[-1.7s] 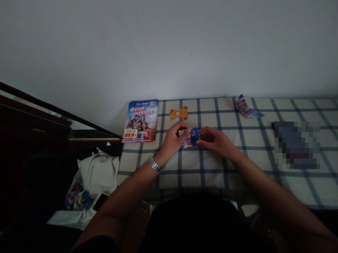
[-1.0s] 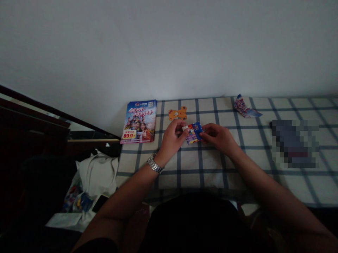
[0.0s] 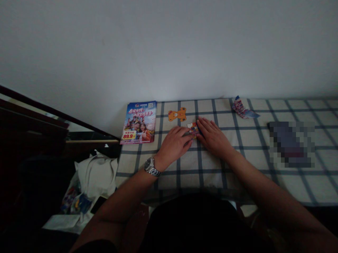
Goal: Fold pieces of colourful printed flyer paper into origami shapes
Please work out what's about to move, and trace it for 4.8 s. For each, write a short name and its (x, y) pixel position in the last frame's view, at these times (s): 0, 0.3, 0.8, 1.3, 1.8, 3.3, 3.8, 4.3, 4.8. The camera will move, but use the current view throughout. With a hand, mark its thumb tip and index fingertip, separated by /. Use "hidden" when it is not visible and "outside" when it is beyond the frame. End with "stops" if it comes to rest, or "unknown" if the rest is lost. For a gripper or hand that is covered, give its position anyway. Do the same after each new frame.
left hand: (193, 141)/(195, 137) (193, 149)/(196, 137) (193, 147)/(196, 135) (195, 141)/(197, 133) (191, 143)/(197, 133) (192, 143)/(194, 137) (193, 142)/(195, 136) (190, 141)/(191, 138) (190, 139)/(190, 137)

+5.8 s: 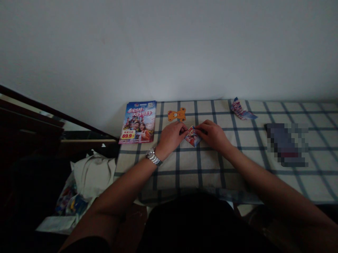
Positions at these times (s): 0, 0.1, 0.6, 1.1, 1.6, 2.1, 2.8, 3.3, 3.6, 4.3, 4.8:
left hand: (189, 132)/(186, 132) (189, 132)/(186, 132) (189, 132)/(188, 131) (192, 131)/(192, 129) (193, 133)/(193, 129) (191, 131)/(190, 128) (190, 130)/(188, 131) (193, 132)/(191, 129) (192, 131)/(190, 131) (191, 131)/(191, 130) (191, 130)/(189, 132)
right hand: (196, 130)/(194, 130) (195, 131)/(193, 127) (193, 133)/(193, 127) (196, 132)/(200, 125) (197, 131)/(197, 132) (200, 130)/(200, 132) stops

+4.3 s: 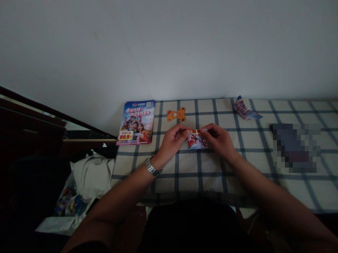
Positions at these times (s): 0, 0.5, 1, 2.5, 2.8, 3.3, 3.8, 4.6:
left hand: (191, 132)/(191, 131) (190, 131)/(189, 133) (196, 139)/(194, 138) (191, 133)/(190, 131) stops
right hand: (200, 131)/(201, 133) (200, 131)/(201, 133) (198, 136)/(198, 136) (202, 131)/(201, 134) (202, 131)/(201, 133) (199, 134)/(200, 136) (204, 130)/(203, 138) (197, 137)/(200, 138)

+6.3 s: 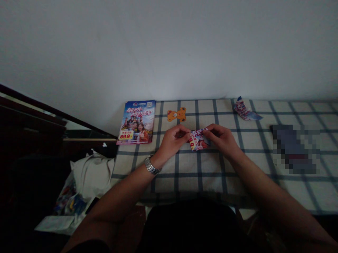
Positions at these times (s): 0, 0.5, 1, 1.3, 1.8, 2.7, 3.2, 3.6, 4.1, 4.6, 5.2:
small folded colourful flyer paper: (198, 139) (198, 139) (199, 134) (199, 134) (199, 131) (197, 135) (193, 134) (191, 135) (190, 133) stops
right hand: (202, 132)/(203, 134) (203, 129)/(203, 134) (197, 136)/(198, 135) (199, 136)/(200, 137) (198, 135)/(199, 134) (196, 140)/(198, 142) (197, 140)/(195, 138) (197, 140)/(196, 141) (196, 139)/(196, 141) (198, 138)/(197, 143) (198, 138)/(197, 136)

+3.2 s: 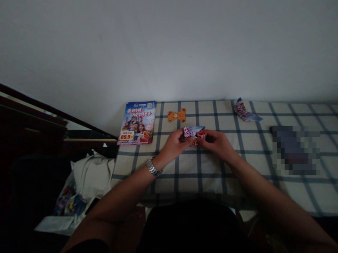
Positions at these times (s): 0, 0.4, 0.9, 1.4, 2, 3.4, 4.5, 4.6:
left hand: (197, 138)/(194, 134) (196, 138)/(192, 138) (195, 136)/(192, 137) (190, 133)/(188, 132) (194, 136)/(189, 135) (191, 145)/(193, 138) (191, 139)/(191, 138) (191, 138)/(191, 136)

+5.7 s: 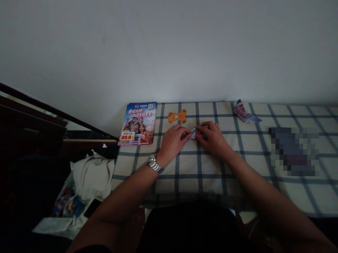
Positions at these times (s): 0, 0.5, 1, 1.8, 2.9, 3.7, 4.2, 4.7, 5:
right hand: (197, 136)/(194, 128) (197, 137)/(195, 131) (198, 137)/(196, 131) (199, 136)/(200, 131) (200, 134)/(201, 134) stops

